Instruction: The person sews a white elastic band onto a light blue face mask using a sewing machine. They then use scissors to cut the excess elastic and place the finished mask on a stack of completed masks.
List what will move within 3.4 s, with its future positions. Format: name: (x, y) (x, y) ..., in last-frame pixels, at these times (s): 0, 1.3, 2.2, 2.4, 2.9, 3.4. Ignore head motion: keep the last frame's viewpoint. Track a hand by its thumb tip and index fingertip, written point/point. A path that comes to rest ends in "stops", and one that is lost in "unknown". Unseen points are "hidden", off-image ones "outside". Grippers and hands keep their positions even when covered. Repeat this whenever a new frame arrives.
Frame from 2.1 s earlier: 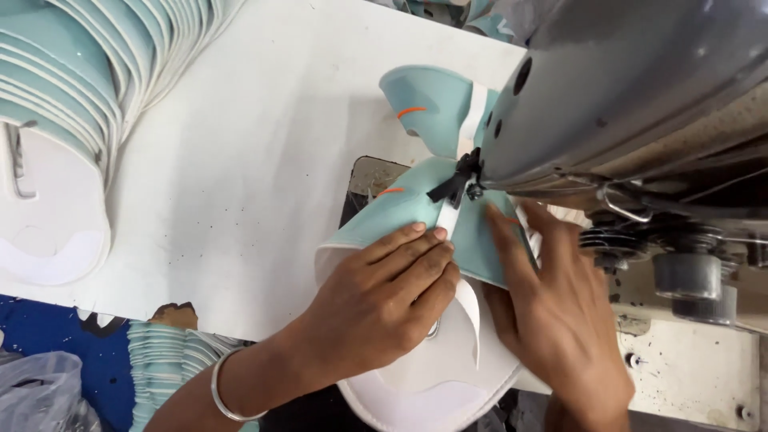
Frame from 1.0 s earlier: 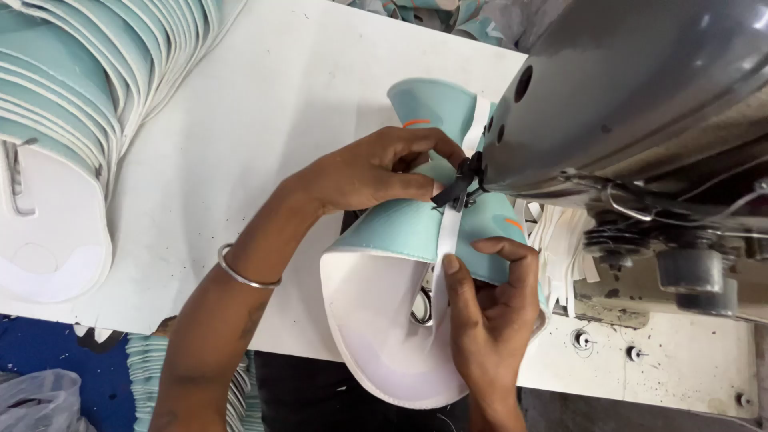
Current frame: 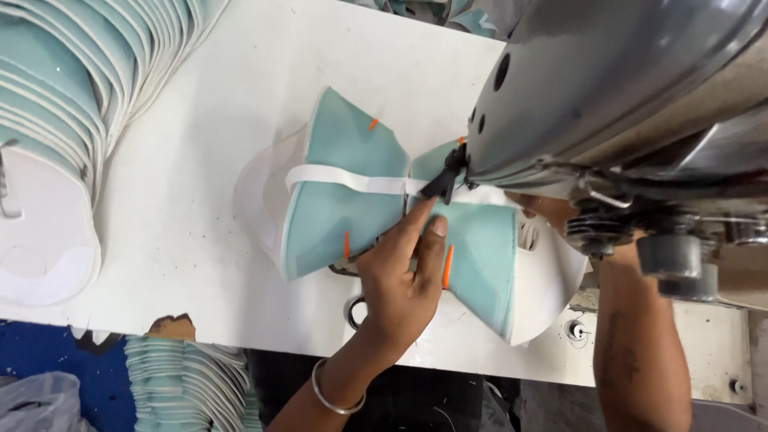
light blue and white fabric piece: (336, 186) (269, 117) (291, 109) (280, 102) (321, 2) hidden
light blue and white fabric piece: (494, 252) (497, 272) (497, 272) (497, 272) (495, 257) (495, 244)
black-handled scissors: (366, 270) (408, 293) (401, 285) (401, 256) (354, 268) (355, 277)
left hand: (442, 225)/(433, 204) (327, 209)/(313, 164) (328, 197)/(335, 161) (323, 199)/(328, 160) (434, 176)/(461, 122) (434, 200)/(461, 167)
right hand: (520, 193)/(525, 168) (425, 359)/(408, 312) (409, 360)/(379, 290) (395, 321)/(375, 266) (387, 315)/(397, 275) (421, 293)/(448, 266)

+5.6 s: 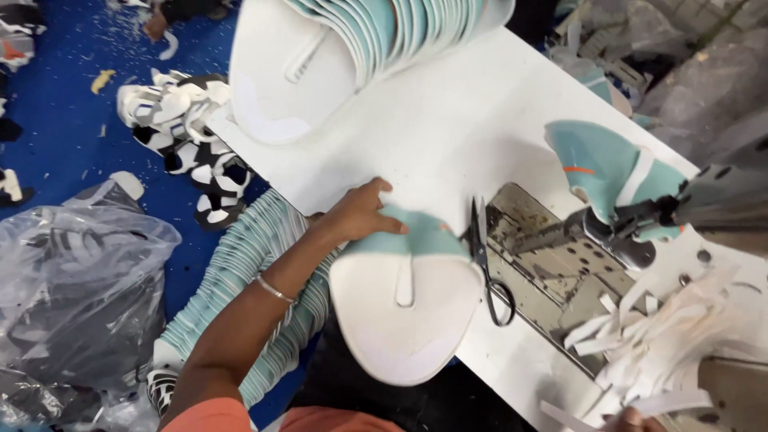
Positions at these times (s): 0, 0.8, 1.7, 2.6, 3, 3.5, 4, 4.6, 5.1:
light blue and white fabric piece: (406, 288) (445, 313) (492, 334) (493, 330) (509, 331) (617, 246) (622, 226) (609, 247) (602, 240)
white elastic strip: hidden (429, 334) (469, 354) (478, 358) (482, 353) (582, 275) (580, 265) (572, 270) (602, 241)
left hand: (405, 233)/(384, 191) (438, 309)/(447, 284) (491, 335)/(491, 315) (496, 324)/(493, 305) (497, 319)/(501, 310) (599, 225)/(607, 212) (592, 218)/(588, 210) (595, 221)/(591, 198) (576, 301)/(613, 280)

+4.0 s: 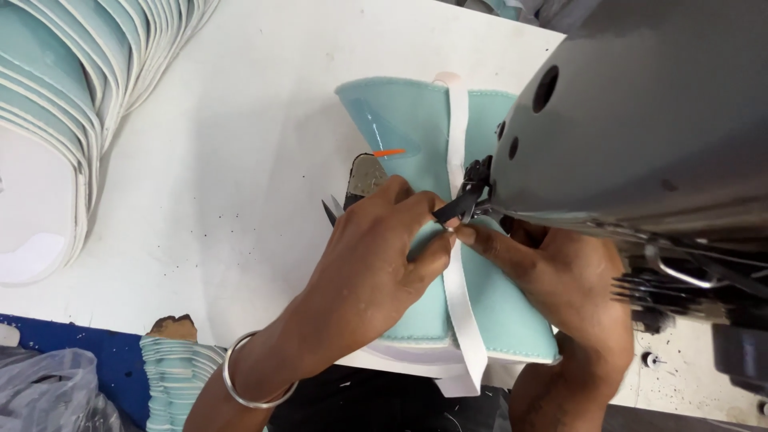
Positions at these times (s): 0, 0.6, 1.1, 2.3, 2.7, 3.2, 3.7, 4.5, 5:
light blue and white fabric piece: (462, 300) (460, 298) (439, 288) (444, 287) (435, 277) (449, 296) (434, 291) (493, 296) (514, 257)
white elastic strip: (461, 306) (466, 358) outside (506, 426) (476, 335) (478, 341) outside (575, 369) (556, 241)
left hand: (448, 245)/(444, 225) (453, 249)/(438, 217) (464, 379)/(490, 348) (466, 337)/(473, 314) (456, 372)/(461, 340) (464, 341)/(469, 318) (453, 358)/(459, 333) (452, 233)/(469, 209) (457, 225)/(462, 192)
right hand: (463, 231)/(483, 212) (497, 249)/(513, 231) (502, 362)/(497, 268) (507, 327)/(496, 228) (512, 335)/(499, 229) (499, 317)/(495, 219) (508, 341)/(535, 291) (538, 245)/(565, 222) (584, 238)/(605, 218)

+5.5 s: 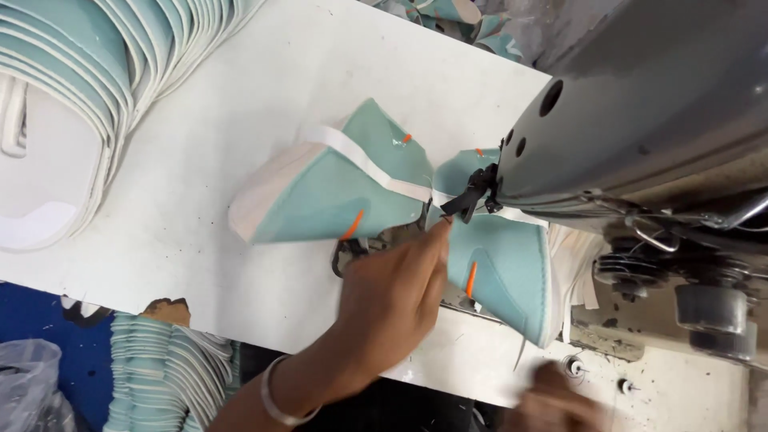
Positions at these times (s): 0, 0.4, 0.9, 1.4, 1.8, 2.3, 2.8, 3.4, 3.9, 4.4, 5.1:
light blue and white fabric piece: (336, 180) (352, 191) (324, 113) (351, 16) hidden hidden hidden hidden hidden hidden hidden
light blue and white fabric piece: (504, 258) (512, 264) (512, 264) (512, 264) (466, 184) (459, 168) (454, 215) stops
light blue and white fabric piece: (46, 158) (46, 158) (46, 158) (46, 158) (46, 158) (46, 158) (46, 158) (47, 143) (172, 314) (358, 354) (338, 408)
black-handled scissors: (358, 250) (374, 312) (416, 313) (392, 272) (382, 265) stops
white elastic strip: hidden hidden hidden hidden hidden hidden hidden hidden hidden (567, 370) (428, 371)
left hand: (442, 245)/(442, 216) (374, 229)/(356, 189) (359, 208)/(369, 177) (450, 159)/(452, 101) (462, 243)/(465, 216) (462, 236)/(466, 184) (142, 231)/(73, 228) (159, 214)/(79, 135) (275, 342)/(194, 289) (324, 294)/(296, 249) (338, 349)/(341, 317)

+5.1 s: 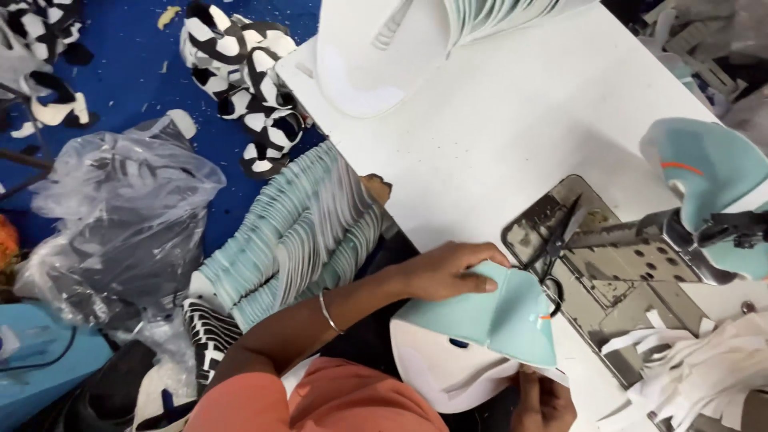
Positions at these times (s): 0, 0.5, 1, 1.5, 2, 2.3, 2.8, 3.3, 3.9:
light blue and white fabric piece: (474, 330) (514, 357) (511, 347) (523, 359) (539, 362) (542, 364) (546, 360) (552, 361) (694, 301)
white elastic strip: (510, 372) outside (504, 358) (503, 374) (514, 376) (517, 380) (520, 376) (518, 372) (633, 322)
left hand: (494, 288)/(506, 266) (512, 327)/(526, 321) (520, 344)/(534, 300) (533, 359)/(547, 325) (548, 363)/(546, 337) (550, 355)/(548, 341) (553, 346)/(554, 326) (554, 343)/(559, 332) (678, 281)/(670, 265)
right hand: (528, 366)/(532, 357) outside (508, 374)/(507, 367) (545, 367)/(555, 354) (539, 363)/(543, 362) (538, 367)/(542, 363) (546, 358)/(541, 359) (547, 352)/(541, 361) (683, 286)/(716, 286)

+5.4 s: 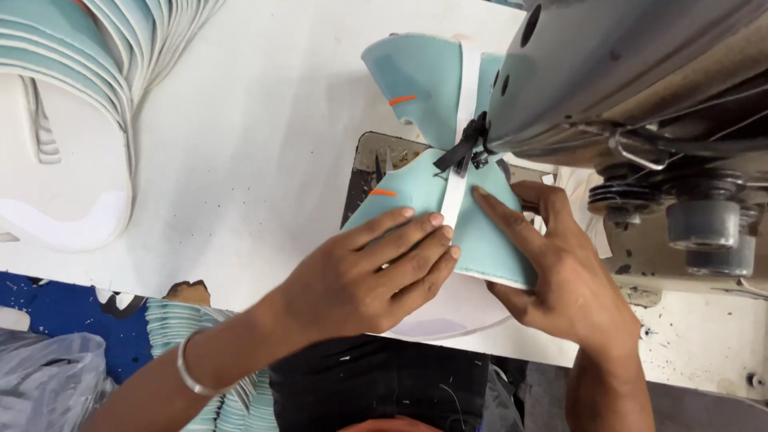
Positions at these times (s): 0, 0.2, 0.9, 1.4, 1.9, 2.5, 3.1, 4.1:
light blue and white fabric piece: (434, 86) (434, 86) (434, 86) (434, 86) (434, 86) (434, 86) (434, 86) (335, 126)
light blue and white fabric piece: (444, 238) (449, 236) (436, 198) (436, 238) (431, 232) (477, 257) (506, 221) (511, 199)
black-handled scissors: (382, 168) (382, 168) (382, 168) (382, 168) (382, 168) (382, 168) (382, 168) (413, 260)
white elastic strip: (468, 84) (468, 84) (468, 84) (468, 84) (468, 84) (468, 84) (468, 84) (382, 125)
white elastic strip: (454, 206) (430, 279) (455, 200) (458, 224) (444, 235) (502, 221) (518, 178) (531, 159)
left hand: (427, 271)/(451, 251) (428, 240)/(456, 200) (445, 262)/(453, 239) (448, 256)/(456, 233) (434, 261)/(440, 243) (454, 183)/(475, 147) (453, 193)/(447, 161) (340, 146)/(317, 94)
right hand: (498, 288)/(480, 192) (493, 280)/(482, 188) (482, 255)/(486, 166) (480, 255)/(493, 164) (466, 215)/(495, 181) (508, 209)/(539, 196) (529, 165)/(557, 131) (427, 311)/(425, 271)

